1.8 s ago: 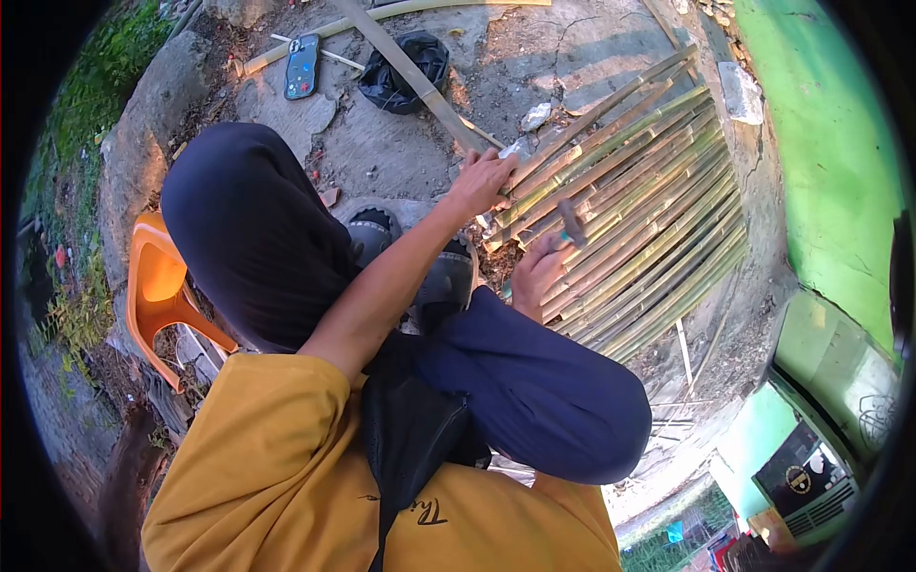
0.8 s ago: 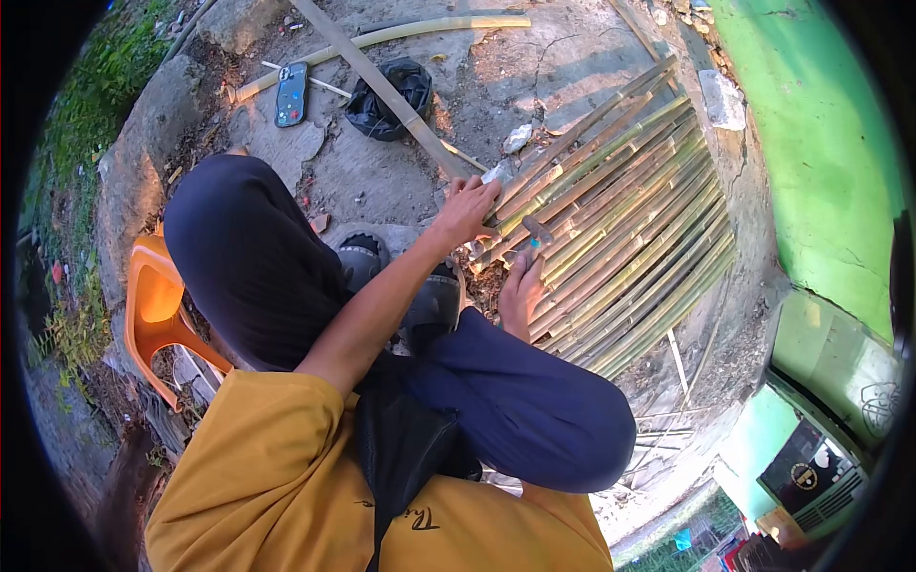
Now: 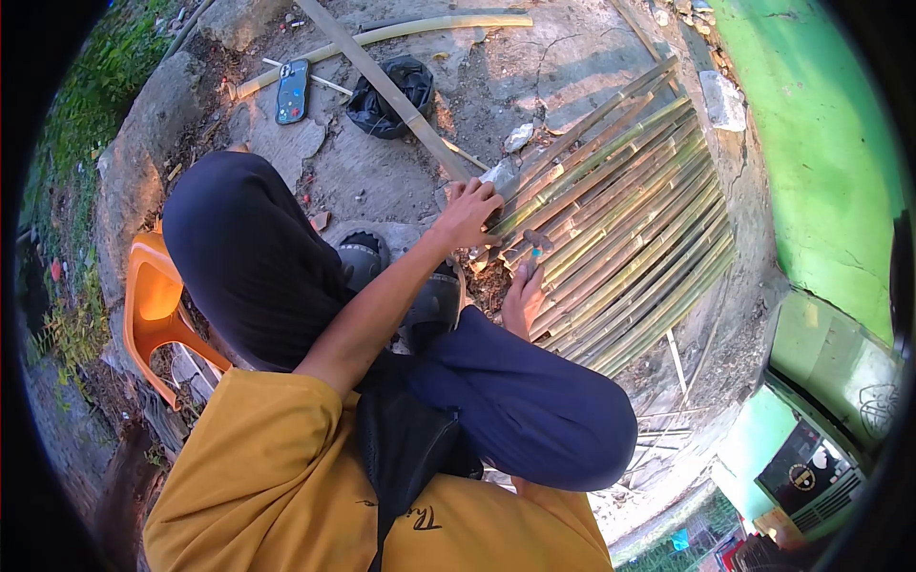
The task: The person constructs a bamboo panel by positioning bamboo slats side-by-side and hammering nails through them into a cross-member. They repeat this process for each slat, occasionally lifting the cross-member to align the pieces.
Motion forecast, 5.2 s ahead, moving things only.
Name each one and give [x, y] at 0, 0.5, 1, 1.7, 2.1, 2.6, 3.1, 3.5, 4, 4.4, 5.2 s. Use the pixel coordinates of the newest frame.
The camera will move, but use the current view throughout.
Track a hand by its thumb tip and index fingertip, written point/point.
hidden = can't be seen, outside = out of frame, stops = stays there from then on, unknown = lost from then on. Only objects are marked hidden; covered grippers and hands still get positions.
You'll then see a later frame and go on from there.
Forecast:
hammer with teal handle: [535, 253] [515, 252] [510, 251] [534, 260] [510, 259] [505, 256] [511, 255] [542, 275] [523, 243] [510, 240] [518, 239]
right hand: [524, 262]/[527, 262] [508, 261]/[513, 259] [501, 261]/[510, 258] [514, 264]/[520, 261] [505, 264]/[511, 265] [499, 262]/[506, 259] [501, 261]/[508, 260] [531, 279]/[526, 282] [516, 250]/[520, 247] [509, 249]/[519, 244] [509, 247]/[514, 247]

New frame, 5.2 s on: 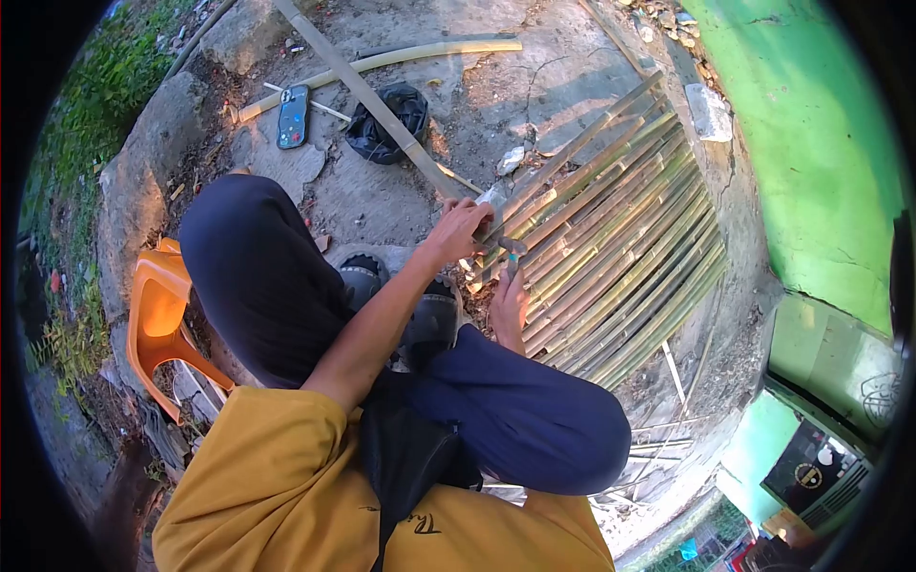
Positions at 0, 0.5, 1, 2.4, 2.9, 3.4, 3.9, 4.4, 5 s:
hammer with teal handle: [512, 259] [516, 247] [523, 244] [549, 239] [539, 239] [550, 244] [506, 257] [516, 260] [547, 255]
left hand: [486, 246]/[490, 213] [476, 230]/[475, 196] [476, 231]/[474, 195] [461, 204]/[467, 181] [464, 167]/[458, 159] [463, 168]/[458, 164] stops
right hand: [504, 267]/[508, 267] [514, 252]/[510, 250] [521, 251]/[517, 259] [542, 246]/[533, 251] [527, 250]/[524, 250] [533, 253]/[529, 252] [509, 259]/[509, 265] [504, 268]/[501, 266] [533, 262]/[526, 264]

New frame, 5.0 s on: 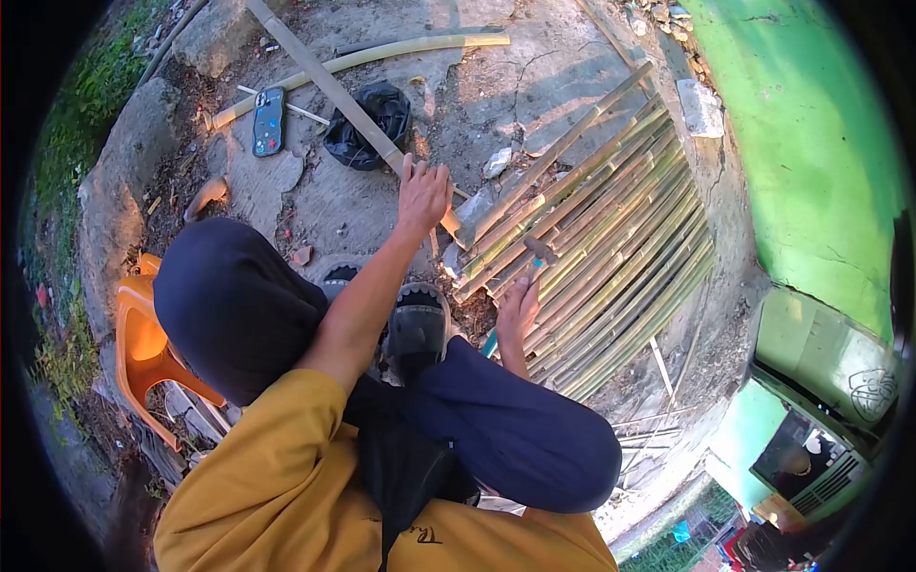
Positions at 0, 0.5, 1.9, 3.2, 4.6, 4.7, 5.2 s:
hammer with teal handle: [537, 265] [514, 256] [516, 250] [498, 271] [482, 282] [489, 267] [504, 271]
right hand: [522, 273]/[514, 273] [500, 263]/[499, 268] [510, 259]/[514, 257] [492, 276]/[497, 270] [481, 277]/[488, 276] [484, 269]/[491, 269] [497, 277]/[500, 272]

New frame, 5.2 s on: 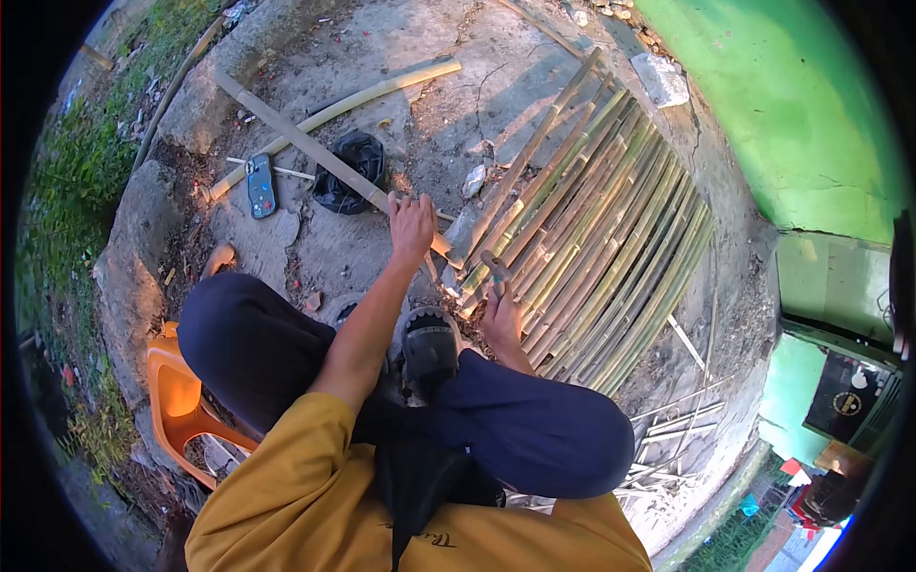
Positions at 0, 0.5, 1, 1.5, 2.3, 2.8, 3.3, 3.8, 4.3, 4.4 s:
hammer with teal handle: [497, 279] [524, 304] hidden hidden hidden hidden hidden [525, 322] stops
brown bamboo slat: [522, 154] [522, 154] [546, 125] [544, 129] [535, 156] [544, 149] [522, 124] [525, 127] [551, 145] [552, 144]
left hand: [432, 202]/[424, 204] [471, 241]/[462, 222] [482, 244]/[476, 213] [486, 222]/[478, 211] [484, 223]/[480, 217] [479, 230]/[474, 222] [463, 221]/[459, 217] [471, 228]/[464, 218] [487, 231]/[479, 226] [485, 231]/[479, 225]
right hand: [490, 285]/[494, 280] [517, 312]/[519, 311] unknown

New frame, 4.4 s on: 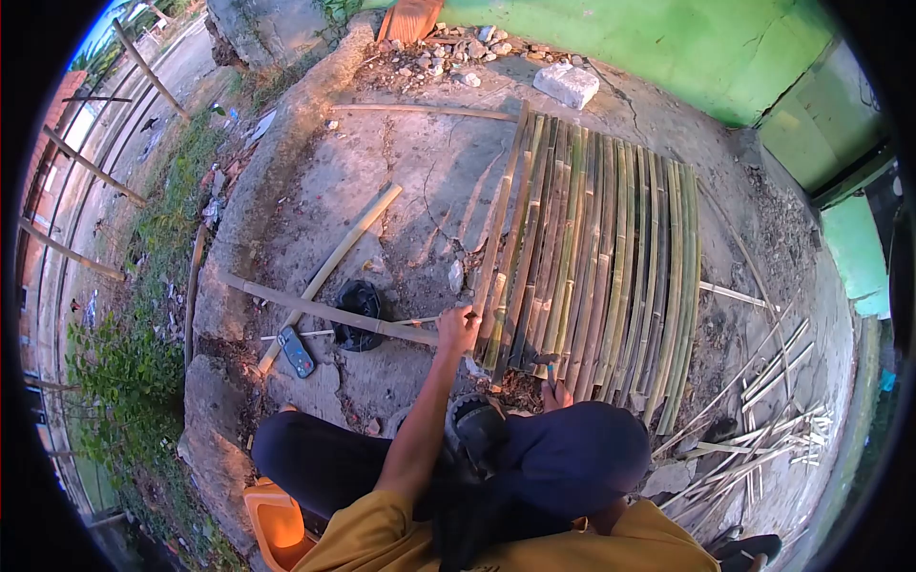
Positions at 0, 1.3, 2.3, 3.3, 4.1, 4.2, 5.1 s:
brown bamboo slat: [501, 209] [497, 212] [495, 224] [499, 221] [495, 220] [493, 239] [493, 239]
left hand: [478, 314]/[472, 311] [479, 326]/[469, 314] [474, 335]/[468, 321] [475, 338]/[469, 322] [477, 330]/[466, 315] [459, 313]/[447, 300] [365, 323]/[366, 317]

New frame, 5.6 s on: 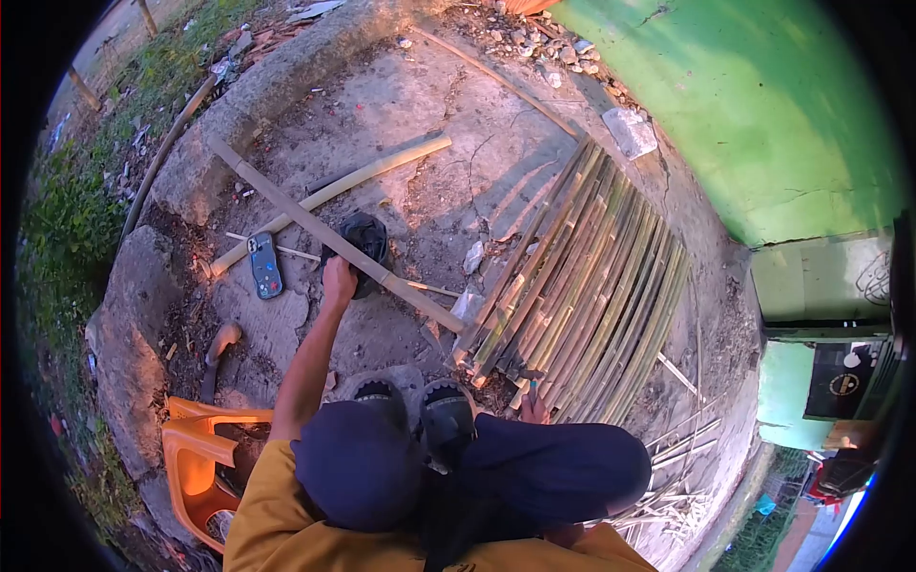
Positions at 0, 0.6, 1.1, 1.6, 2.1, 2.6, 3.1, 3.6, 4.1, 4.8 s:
hammer with teal handle: [532, 385] [542, 373] [537, 309] [511, 322] [502, 318] [494, 319] [489, 321] [489, 320] [503, 320] [496, 346]
left hand: [350, 263]/[355, 253] [331, 279]/[331, 271] [514, 308]/[514, 303] [488, 334]/[488, 332] [443, 321]/[451, 308] [459, 330]/[464, 318] [466, 335]/[465, 322] [473, 334]/[474, 321] [474, 332]/[473, 326] [478, 335]/[471, 328]
right hand: [525, 390]/[528, 392] [535, 379]/[537, 382] [521, 312]/[520, 302] [498, 331]/[501, 328] [486, 328]/[496, 324] [482, 328]/[493, 323] [481, 330]/[491, 324] [481, 330]/[492, 323] [497, 329]/[501, 328] [499, 359]/[500, 353]

